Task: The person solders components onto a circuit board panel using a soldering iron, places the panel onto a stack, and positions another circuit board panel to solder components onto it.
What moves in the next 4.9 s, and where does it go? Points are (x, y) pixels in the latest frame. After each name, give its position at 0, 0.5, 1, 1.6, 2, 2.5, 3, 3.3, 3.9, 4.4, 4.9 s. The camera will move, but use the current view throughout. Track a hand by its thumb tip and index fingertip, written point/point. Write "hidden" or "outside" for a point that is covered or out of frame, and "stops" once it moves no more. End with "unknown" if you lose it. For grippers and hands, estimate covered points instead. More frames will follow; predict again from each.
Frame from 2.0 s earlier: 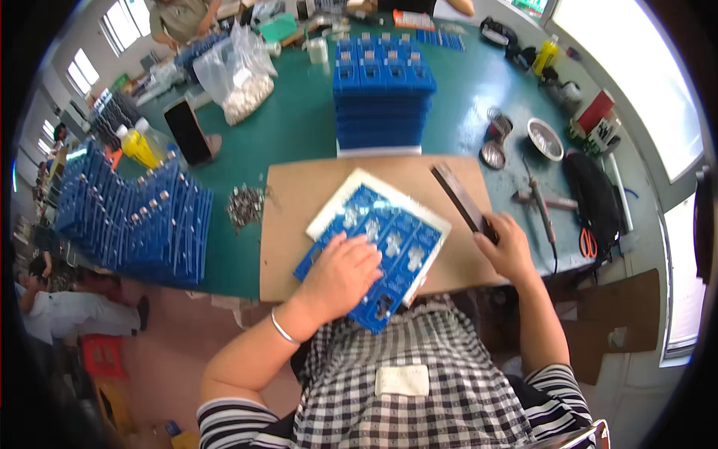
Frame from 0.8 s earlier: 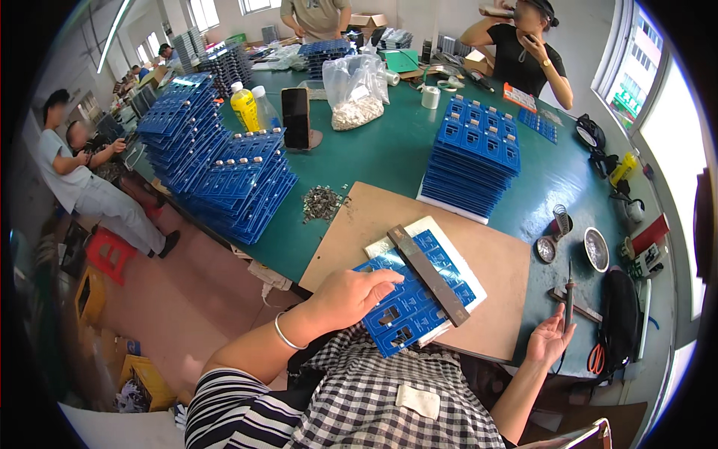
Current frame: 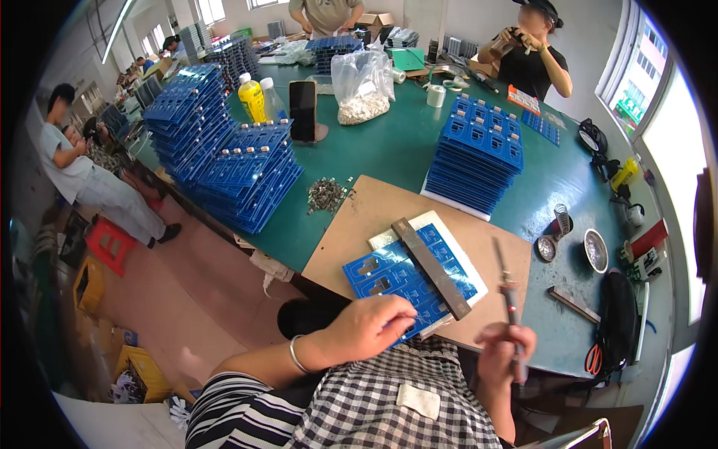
gray and orange soldering iron: (512, 309) (499, 295) (495, 353) (488, 357) (485, 355) (483, 353) (489, 348) (485, 348) (483, 344) (485, 326) (475, 336)
thin silver solder wire: hidden hidden (407, 327) (416, 330) (417, 329) (416, 326) (418, 324) (419, 323) (418, 319) (412, 304) (409, 314)
left hand: (410, 323)/(409, 314) (399, 330)/(396, 325) (385, 330)/(388, 326) (395, 332)/(396, 332) (395, 332)/(395, 332) (396, 332)/(400, 330) (397, 327)/(402, 328) (398, 325)/(403, 327) (399, 320)/(404, 321) (398, 309)/(401, 304) (391, 318)/(395, 320)
right hand: (497, 353)/(515, 331) (470, 321)/(496, 313) (505, 371)/(514, 353) (498, 364)/(494, 356) (495, 363)/(490, 354) (494, 358)/(490, 351) (500, 352)/(498, 346) (495, 352)/(493, 347) (493, 346)/(491, 342) (495, 342)/(494, 329) (487, 346)/(482, 338)

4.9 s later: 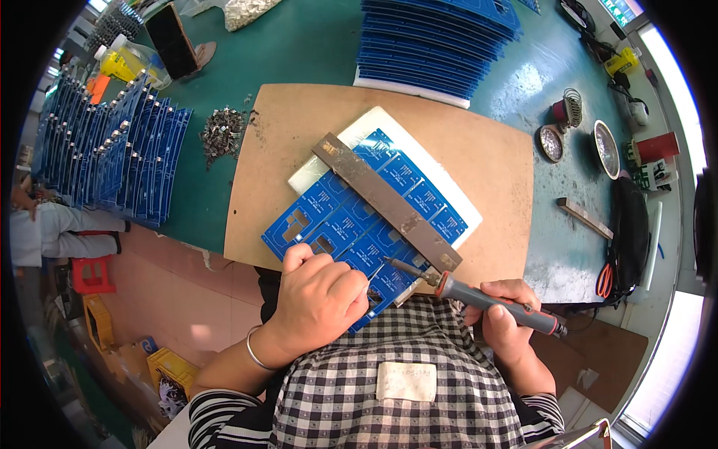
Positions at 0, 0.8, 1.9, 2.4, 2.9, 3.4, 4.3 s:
gray and orange soldering iron: (471, 295) (468, 293) (464, 284) (462, 282) (490, 273) (394, 258) (472, 274)
thin silver solder wire: (375, 273) (375, 266) (374, 251) hidden hidden hidden (332, 256)
left hand: (351, 282)/(356, 289) (355, 272)/(356, 281) (356, 255)/(357, 263) (354, 245)/(353, 253) (350, 293)/(354, 288) (344, 283)/(341, 278) (302, 275)/(299, 275)
right hand: (489, 311)/(481, 290) (485, 303)/(477, 285) (482, 294)/(474, 278) (480, 291)/(471, 275) (461, 312)/(464, 267) (378, 306)/(382, 293) (490, 287)/(482, 267)

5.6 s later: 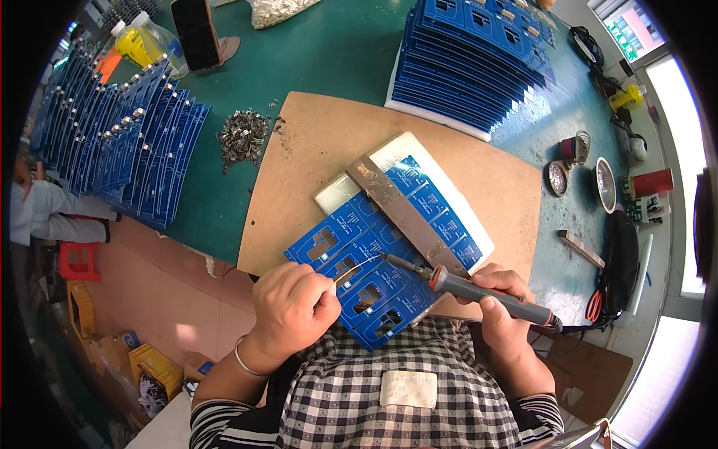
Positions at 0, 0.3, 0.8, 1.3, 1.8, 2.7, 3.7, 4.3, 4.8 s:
gray and orange soldering iron: (468, 290) (468, 287) (473, 286) (469, 282) (469, 279) (486, 270) (453, 257) (460, 252) (452, 245)
thin silver solder wire: hidden (356, 266) (359, 264) (360, 261) (360, 258) (340, 251) (351, 235) (351, 232) (353, 223)
right hand: (480, 300)/(475, 281) (479, 297)/(473, 281) (487, 295)/(480, 279) (482, 291)/(475, 278) (482, 288)/(475, 272) (492, 275)/(488, 261) (464, 264)/(461, 249) (470, 259)/(466, 244) (461, 253)/(456, 238)

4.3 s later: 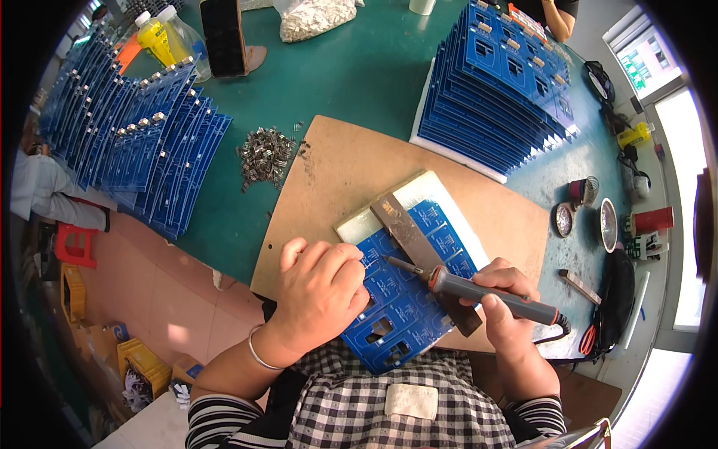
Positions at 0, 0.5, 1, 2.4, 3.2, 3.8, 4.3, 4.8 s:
gray and orange soldering iron: (471, 291) (464, 284) hidden (519, 240) (509, 234) (525, 247) (516, 250) (512, 246)
thin silver solder wire: (369, 264) (372, 256) hidden (426, 219) (425, 210) (431, 229) (429, 229) (425, 221)
left hand: (348, 275)/(348, 282) (353, 268)/(352, 270) (352, 260)/(355, 258) (403, 225)/(410, 222) (404, 214)/(409, 217) (409, 228)/(413, 228) (404, 231)/(411, 234) (405, 222)/(411, 225)

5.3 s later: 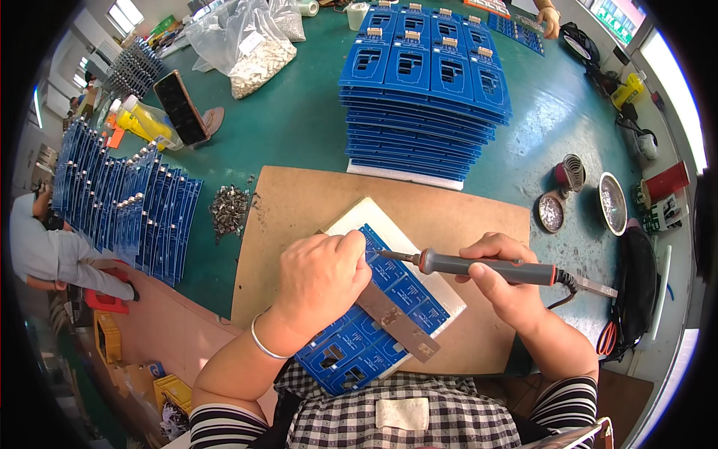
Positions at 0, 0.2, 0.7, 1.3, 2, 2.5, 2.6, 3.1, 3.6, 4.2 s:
gray and orange soldering iron: (471, 267) (468, 265) (492, 277) (445, 317) (499, 296) (486, 292) (486, 292) (483, 287) (480, 281) (490, 290)
thin silver solder wire: (371, 258) (371, 251) (390, 292) (417, 352) (367, 286) (384, 281) (384, 281) (384, 275) stops
left hand: (351, 254)/(350, 258) (353, 252)/(352, 256) (350, 275)/(347, 274) (407, 349)/(406, 350) (344, 297)/(342, 299) (359, 294)/(358, 296) (360, 293)/(359, 296) (359, 288)/(359, 290) unknown
right hand: (468, 270)/(464, 260) (464, 268)/(460, 258) (495, 293)/(487, 265) (423, 346)/(429, 332) (515, 297)/(500, 282) (497, 294)/(486, 283) (497, 294)/(485, 283) unknown

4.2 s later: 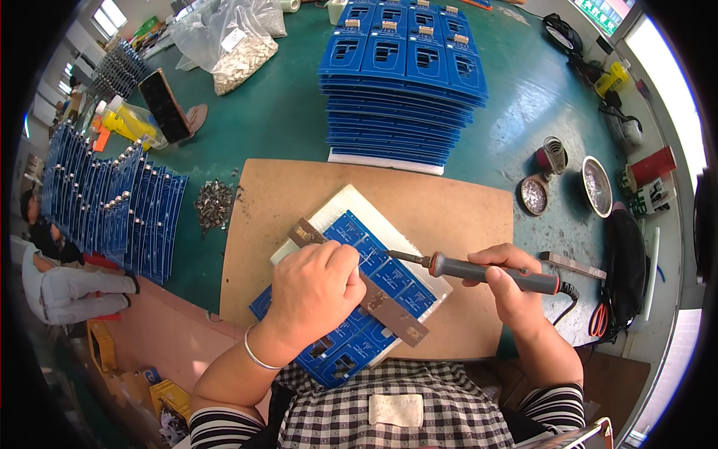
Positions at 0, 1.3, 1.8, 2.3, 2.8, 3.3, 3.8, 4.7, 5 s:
gray and orange soldering iron: (475, 272) (470, 280) (472, 281) (492, 294) (486, 292) (484, 289) (493, 300) (451, 316) (509, 294)
thin silver solder wire: (366, 260) (375, 269) (375, 266) (395, 279) (393, 275) (393, 270) (369, 270) (432, 334) (397, 307)
left hand: (344, 270)/(344, 273) (355, 274)/(353, 276) (355, 271)/(355, 274) (374, 282)/(373, 285) (376, 279)/(375, 284) (375, 272)/(373, 276) (355, 276)/(353, 272) (421, 345)/(423, 343) (367, 317)/(369, 319)
right hand: (487, 271)/(472, 261) (482, 280)/(469, 271) (480, 280)/(469, 272) (502, 293)/(489, 286) (501, 293)/(485, 284) (492, 288)/(479, 281) (497, 297)/(483, 292) (431, 349)/(443, 339) (497, 338)/(503, 302)

